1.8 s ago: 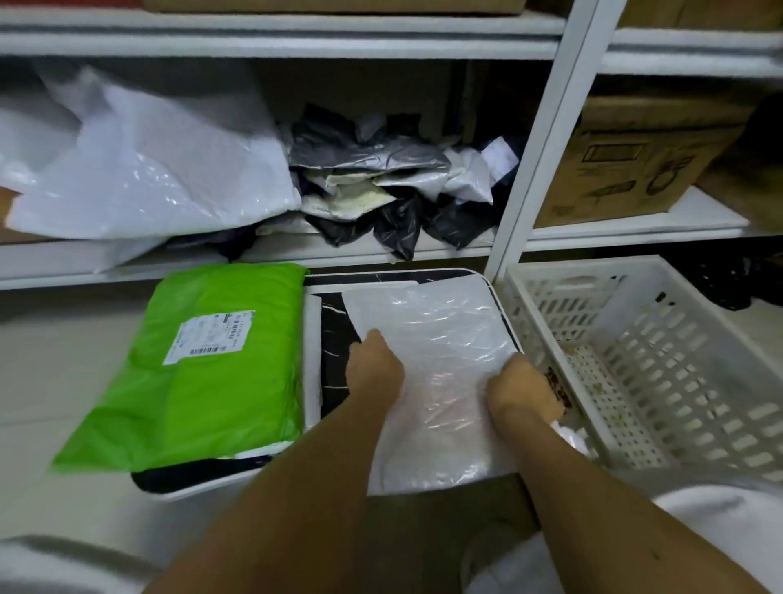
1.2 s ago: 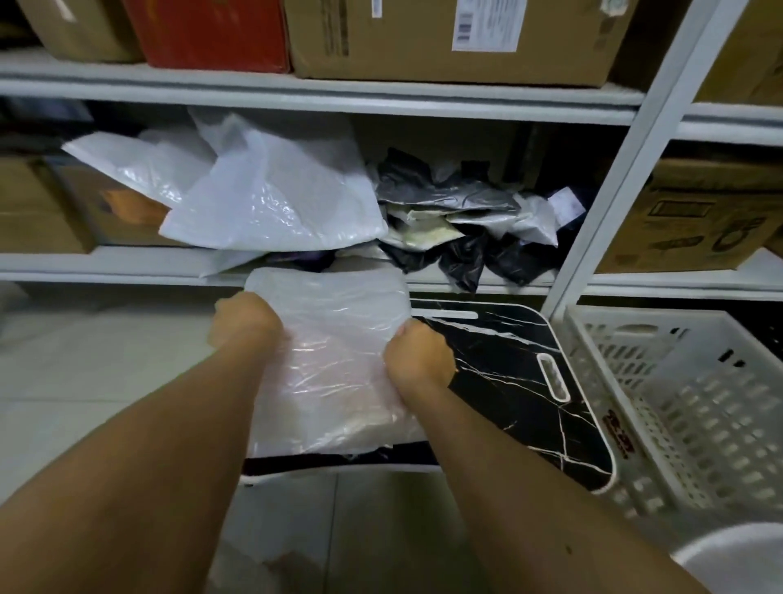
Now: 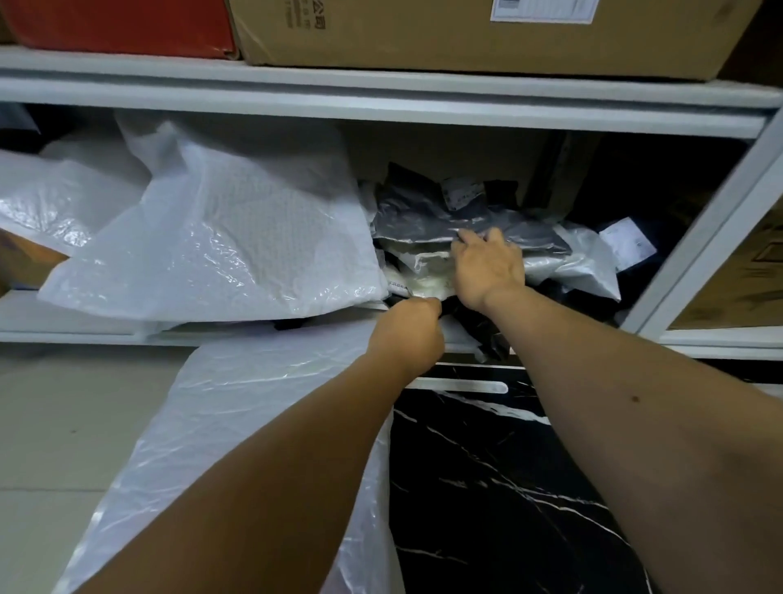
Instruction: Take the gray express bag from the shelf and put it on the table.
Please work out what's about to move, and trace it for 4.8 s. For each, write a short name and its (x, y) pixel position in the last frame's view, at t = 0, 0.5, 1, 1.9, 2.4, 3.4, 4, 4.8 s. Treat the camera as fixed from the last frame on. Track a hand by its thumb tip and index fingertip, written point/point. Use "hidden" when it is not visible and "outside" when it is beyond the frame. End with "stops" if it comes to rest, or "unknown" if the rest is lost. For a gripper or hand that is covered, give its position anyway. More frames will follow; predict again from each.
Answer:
gray express bag with label: (459, 223) (532, 256) (595, 534) (529, 516) (524, 529) (517, 524) (515, 525) (530, 551)
left hand: (423, 320)/(429, 318) (425, 284)/(452, 311) (492, 513)/(449, 465) (544, 573)/(496, 507) (551, 552)/(528, 486) (510, 461)/(473, 422) (493, 448)/(442, 416) (532, 579)/(483, 516)
right hand: (466, 265)/(458, 240) (595, 357)/(594, 317) outside outside/(567, 533) (567, 559)/(560, 493) (535, 473)/(558, 437) (534, 445)/(555, 417) (556, 575)/(567, 523)

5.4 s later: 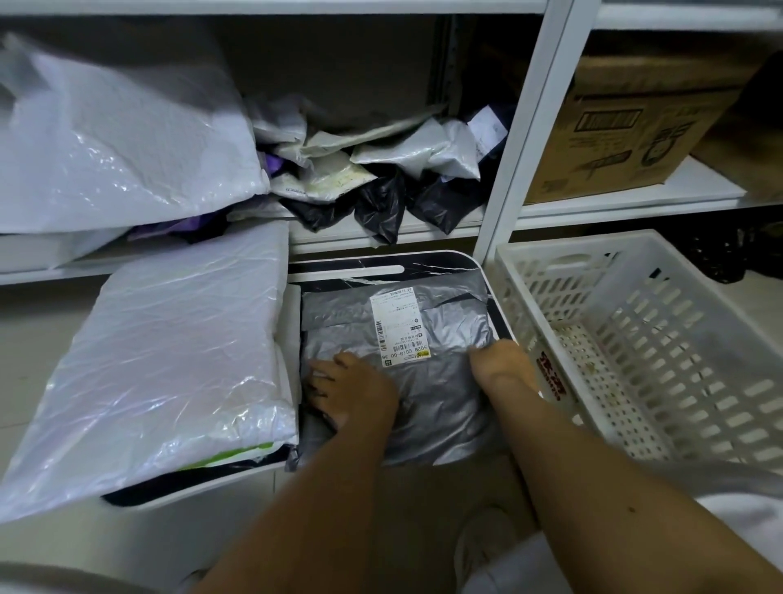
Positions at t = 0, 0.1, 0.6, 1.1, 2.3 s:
gray express bag with label: (404, 370) (410, 368) (469, 273) (213, 306) (198, 380)
left hand: (372, 367)/(335, 357) (379, 369)/(341, 362) (372, 287)/(341, 300) (68, 324)/(52, 318) (147, 359)/(152, 386)
right hand: (475, 345)/(498, 353) (489, 338)/(505, 344) (589, 234)/(579, 243) (271, 244)/(306, 266) (252, 345)/(245, 361)

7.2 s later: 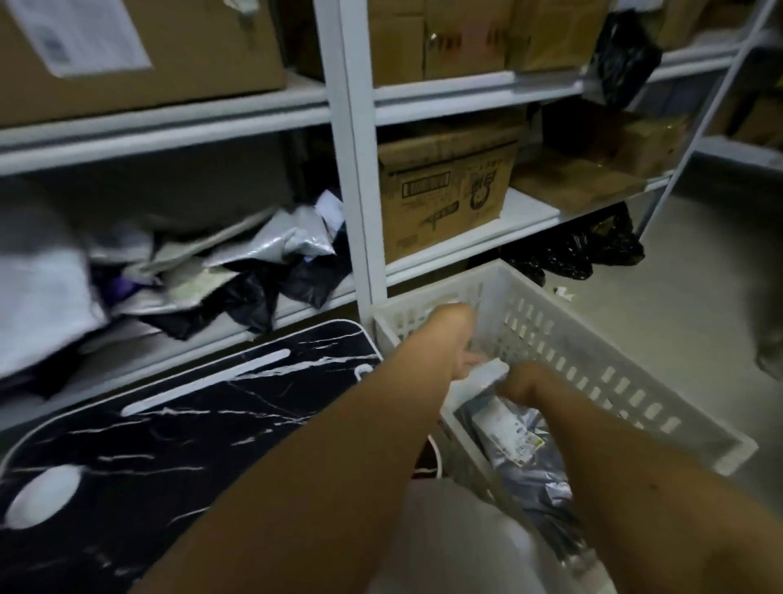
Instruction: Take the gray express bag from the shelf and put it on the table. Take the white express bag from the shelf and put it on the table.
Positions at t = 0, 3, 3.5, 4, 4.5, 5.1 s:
gray express bag with label: (526, 459) hidden (513, 402) stops
large white bubble express bag: (37, 294) hidden (108, 541) outside (153, 527) (155, 518)
right hand: (491, 382)/(505, 370) outside outside (269, 503)/(278, 504) (202, 451)/(227, 423) (190, 528)/(217, 463)

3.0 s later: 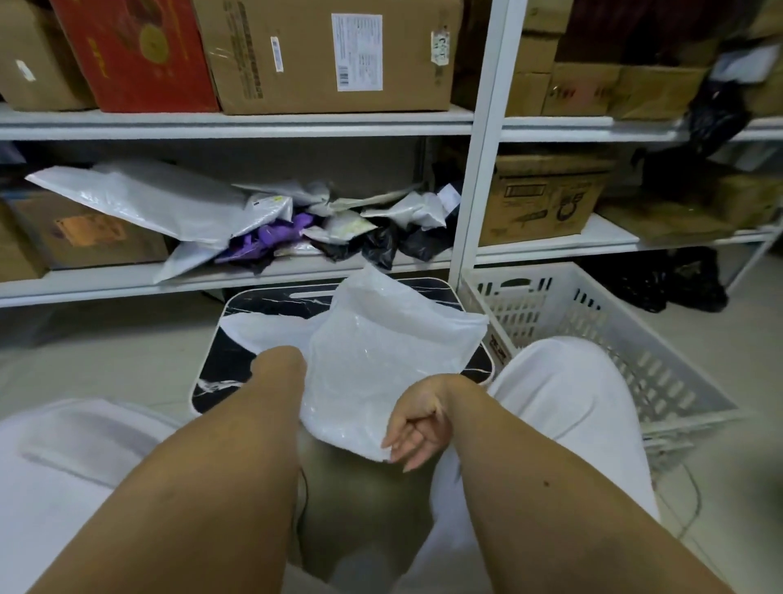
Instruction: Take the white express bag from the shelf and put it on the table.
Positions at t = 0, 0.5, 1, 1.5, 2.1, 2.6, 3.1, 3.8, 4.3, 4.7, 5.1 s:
large white bubble express bag: hidden (321, 323) (308, 348) (345, 323) (347, 323) (350, 325) (357, 330) (358, 336) (363, 343) (356, 344) (339, 338)
right hand: (389, 449)/(389, 448) (308, 319)/(307, 340) (386, 351)/(389, 357) (359, 307)/(370, 302) (342, 348)/(358, 325) (353, 330)/(370, 321) (370, 323)/(382, 309) (361, 307)/(366, 291) (408, 303)/(426, 293) (418, 302)/(440, 296) (397, 300)/(410, 288)

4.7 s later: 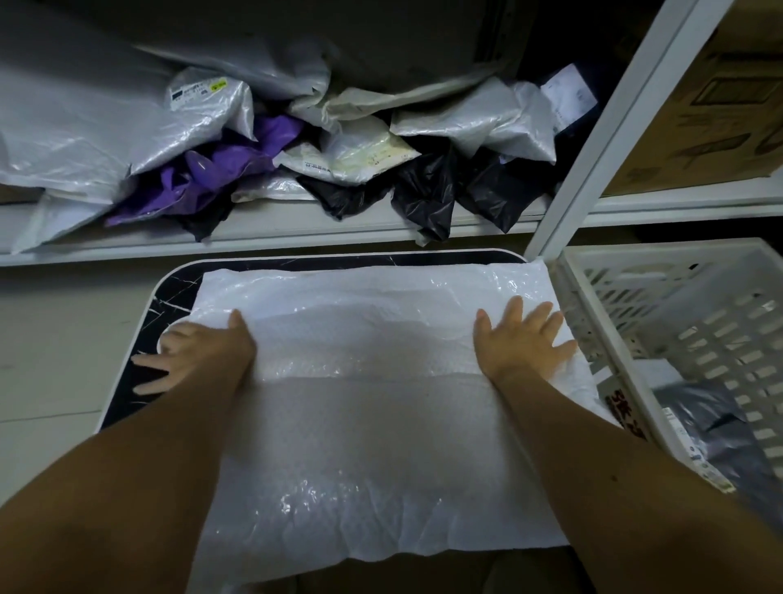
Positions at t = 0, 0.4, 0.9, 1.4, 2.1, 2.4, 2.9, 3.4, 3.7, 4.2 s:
large white bubble express bag: (373, 404) (349, 391) (364, 380) (365, 378) (367, 383) (369, 382) (367, 387) (369, 396) stops
left hand: (233, 313)/(168, 337) (172, 282)/(151, 296) (290, 324)/(258, 290) (300, 429)/(231, 393) (283, 358)/(230, 353) (283, 357)/(230, 331) (268, 352)/(214, 335) (343, 319)/(315, 279) (335, 329)/(302, 298) (115, 234)/(104, 232)
right hand: (484, 310)/(521, 295) (448, 303)/(470, 277) (395, 326)/(422, 292) (335, 426)/(393, 371) (396, 364)/(434, 338) (405, 356)/(434, 318) (476, 354)/(496, 325) (346, 321)/(372, 278) (357, 330)/(385, 295) (366, 276)/(364, 259)

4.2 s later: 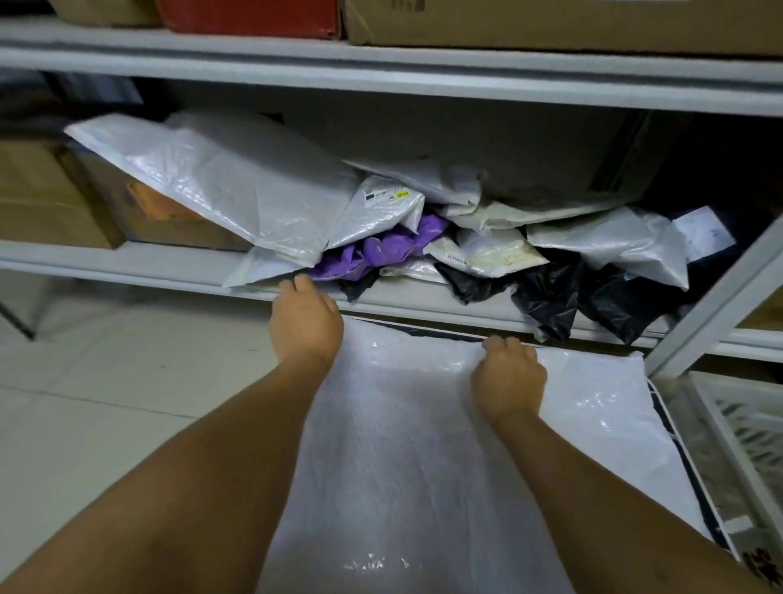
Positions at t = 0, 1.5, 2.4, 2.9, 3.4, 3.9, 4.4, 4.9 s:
white express bag with red lettering: (426, 180) (422, 157) (450, 437) (463, 456) (452, 440) (452, 446) (446, 451) (451, 453)
left hand: (319, 292)/(308, 289) (430, 204)/(423, 205) (450, 534)/(437, 523) (492, 490)/(480, 475) (457, 491)/(445, 433) (437, 460)/(428, 441) (457, 411)/(454, 374) (427, 390)/(387, 370)
right hand: (493, 361)/(490, 344) (481, 201)/(476, 161) outside/(554, 593) (565, 521)/(567, 530) (457, 498)/(462, 447) (463, 471)/(476, 447) (459, 407)/(465, 373) (504, 403)/(524, 397)

